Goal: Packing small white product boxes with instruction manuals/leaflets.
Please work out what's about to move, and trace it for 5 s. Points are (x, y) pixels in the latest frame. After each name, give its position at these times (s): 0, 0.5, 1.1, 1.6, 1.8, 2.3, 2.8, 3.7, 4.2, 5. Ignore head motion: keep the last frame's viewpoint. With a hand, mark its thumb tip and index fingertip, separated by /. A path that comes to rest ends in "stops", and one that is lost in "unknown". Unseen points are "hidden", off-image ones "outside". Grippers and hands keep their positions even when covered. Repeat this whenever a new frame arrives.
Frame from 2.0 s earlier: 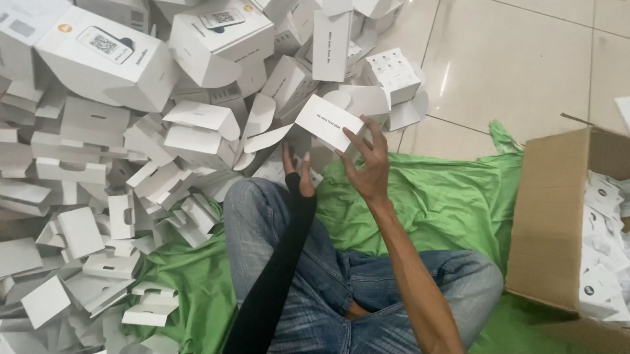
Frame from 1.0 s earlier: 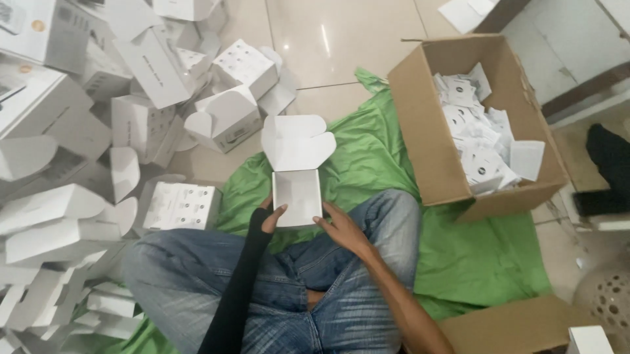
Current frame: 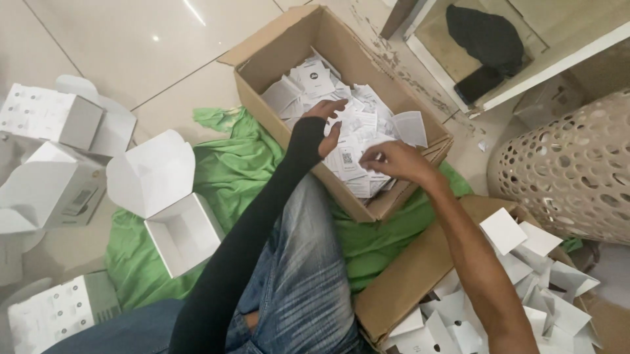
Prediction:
bunch of white instruction leaflets: hidden (339, 137) (332, 102) (345, 107) (343, 106) (337, 106) (329, 108) (338, 99) (337, 79) (209, 231)
left hand: (337, 124)/(343, 98) (341, 134)/(340, 119) (332, 99)/(327, 99) (339, 103)/(334, 102) (340, 103)/(333, 106) (332, 114)/(324, 114) (325, 110)/(314, 93) (331, 97)/(327, 90) (329, 75)/(327, 75) (205, 231)/(194, 219)
right hand: (365, 167)/(364, 161) (356, 146)/(355, 135) (379, 139)/(379, 131) (371, 143)/(373, 136) (367, 157)/(362, 133) (359, 112)/(351, 108) (365, 141)/(365, 134) (350, 105)/(352, 101) (372, 71)/(372, 66) (206, 223)/(203, 214)

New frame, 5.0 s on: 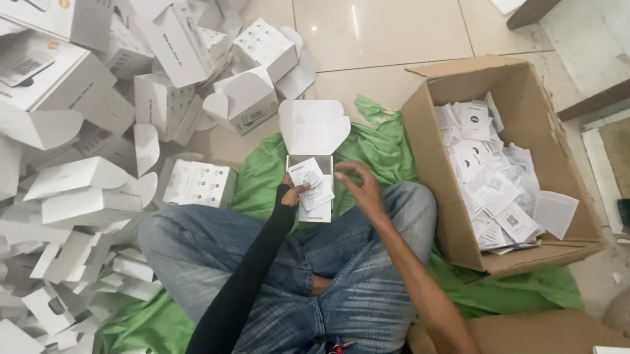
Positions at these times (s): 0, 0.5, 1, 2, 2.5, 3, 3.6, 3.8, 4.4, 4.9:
white product box with hinged lid: (310, 175) (299, 182) (286, 186) (304, 181) stops
bunch of white instruction leaflets: (312, 187) (304, 185) (285, 188) (280, 186) (280, 186) (280, 186) hidden hidden hidden hidden
folded white slotted cardboard insert: hidden hidden hidden outside (24, 314) (25, 305) (274, 187) (300, 178) (301, 183) (298, 187)
left hand: (308, 185)/(305, 170) (304, 176)/(307, 172) (289, 201)/(264, 179) (14, 334)/outside (46, 317)/(9, 313) (59, 307)/(22, 296) (270, 179)/(267, 163) (298, 172)/(293, 160) (293, 173)/(295, 165) (296, 173)/(298, 168)
right hand: (337, 178)/(336, 170) (317, 194)/(322, 168) (282, 187)/(282, 163) (47, 322)/(37, 326) (85, 297)/(55, 276) (69, 303)/(46, 300) (304, 170)/(302, 156) (324, 172)/(323, 160) (320, 172)/(315, 171) (311, 180)/(309, 167)

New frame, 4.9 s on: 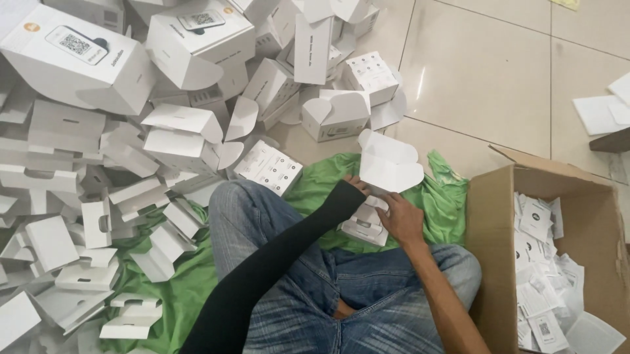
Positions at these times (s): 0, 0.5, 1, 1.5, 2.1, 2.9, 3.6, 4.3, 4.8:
white product box with hinged lid: (369, 213) (369, 213) (369, 213) (369, 213) (369, 213) (369, 213) (369, 213) (369, 213) (377, 200)
folded white slotted cardboard insert: (368, 211) (363, 212) (326, 232) (326, 232) (326, 232) (326, 232) hidden hidden hidden
white cardboard insert with round hole: hidden hidden hidden outside outside (299, 231) (380, 197) (377, 200) (378, 202)
left hand: (362, 197)/(366, 193) (358, 204)/(360, 191) (92, 276)/(85, 264) outside outside (263, 246)/(275, 189) (359, 197)/(367, 169) (362, 202)/(358, 165) (381, 160)/(375, 140)
right hand: (377, 209)/(380, 197) (375, 205)/(379, 194) (117, 224)/(107, 214) outside/(74, 349) outside (318, 213)/(315, 211) (398, 215)/(405, 181) (394, 206)/(410, 182) (423, 168)/(431, 160)

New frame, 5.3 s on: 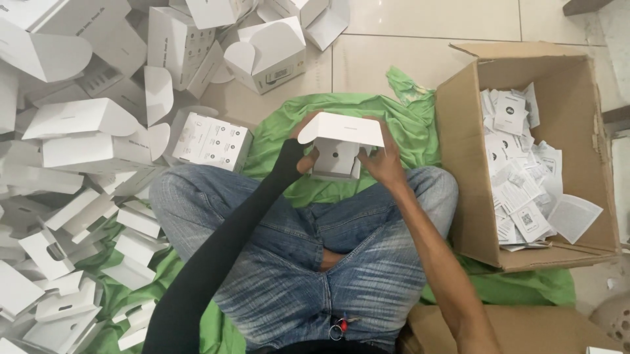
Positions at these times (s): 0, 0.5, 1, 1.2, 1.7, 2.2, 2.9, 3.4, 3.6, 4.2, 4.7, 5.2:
white product box with hinged lid: (338, 152) (339, 154) (335, 139) (335, 136) (335, 131) (348, 102) (380, 39) hidden hidden hidden hidden hidden
white product box with hinged lid: (212, 144) (212, 144) (212, 144) (212, 144) (212, 144) (212, 144) (212, 144) (212, 144) (212, 144) (191, 139) (226, 137) (323, 130)
left hand: (318, 150)/(317, 111) (311, 128)/(313, 129) (321, 157)/(304, 135) (317, 167)/(306, 143) (322, 158)/(307, 132) (334, 107)/(320, 86) (373, 90)/(375, 67) (355, 109)/(359, 71) (327, 119)/(325, 86) (184, 149)/(145, 144) (234, 154)/(241, 147) (311, 147)/(285, 115)
right hand: (358, 151)/(367, 118) (376, 140)/(374, 130) (352, 163)/(362, 144) (348, 170)/(360, 147) (353, 161)/(364, 144) (364, 108)/(376, 85) (381, 91)/(385, 68) (357, 113)/(356, 82) (330, 121)/(327, 93) (183, 127)/(184, 105) (204, 132)/(204, 107) (340, 149)/(354, 113)

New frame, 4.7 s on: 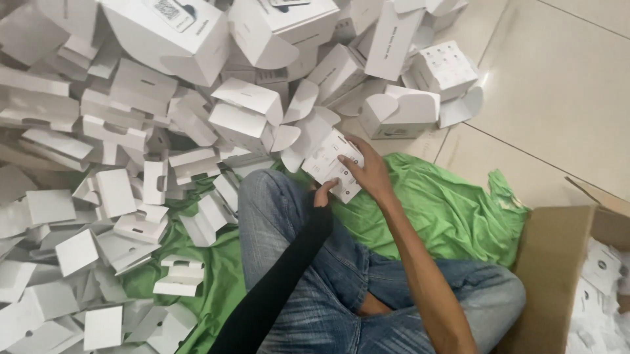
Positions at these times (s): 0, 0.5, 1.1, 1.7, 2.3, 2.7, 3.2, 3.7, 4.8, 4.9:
white product box with hinged lid: (335, 165) (431, 200) (417, 220) (427, 220) (425, 214) stops
bunch of white instruction leaflets: hidden hidden hidden hidden (620, 280) (620, 280) (620, 277) outside outside outside
left hand: (332, 182)/(338, 179) (422, 211)/(410, 175) (430, 191)/(416, 191) (433, 200)/(445, 156) (605, 312)/outside (581, 296)/(609, 280) (602, 280)/(587, 242) outside/(612, 289) outside outside
right hand: (342, 159)/(349, 140) (449, 226)/(477, 202) (426, 245)/(438, 229) (443, 243)/(460, 229) outside (616, 322)/(628, 317) (626, 297)/(625, 290) outside outside outside

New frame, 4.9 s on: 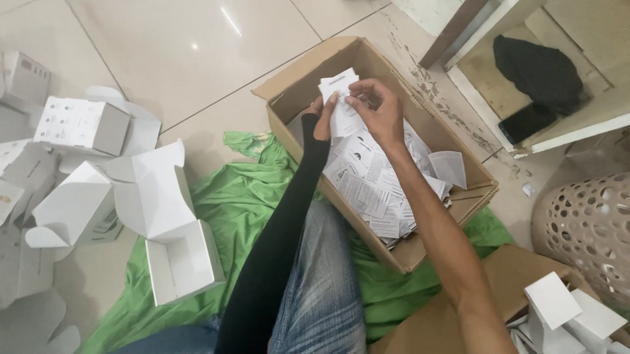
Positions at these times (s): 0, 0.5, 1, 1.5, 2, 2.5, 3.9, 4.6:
white product box with hinged lid: (184, 262) (184, 262) (196, 256) (200, 258) (195, 267) stops
bunch of white instruction leaflets: (343, 102) (221, 173) (204, 239) (223, 239) (212, 250) (212, 250) hidden hidden
folded white slotted cardboard insert: outside outside outside outside outside outside outside (203, 267)
left hand: (333, 98)/(340, 95) (219, 175)/(220, 164) (199, 246)/(187, 236) (221, 246)/(214, 231) (162, 311)/(146, 291) outside outside (185, 263)/(176, 254)
right hand: (350, 100)/(354, 86) (234, 189)/(240, 147) (217, 236)/(207, 208) (217, 242)/(202, 217) (201, 251)/(185, 226) outside outside (206, 250)/(197, 243)

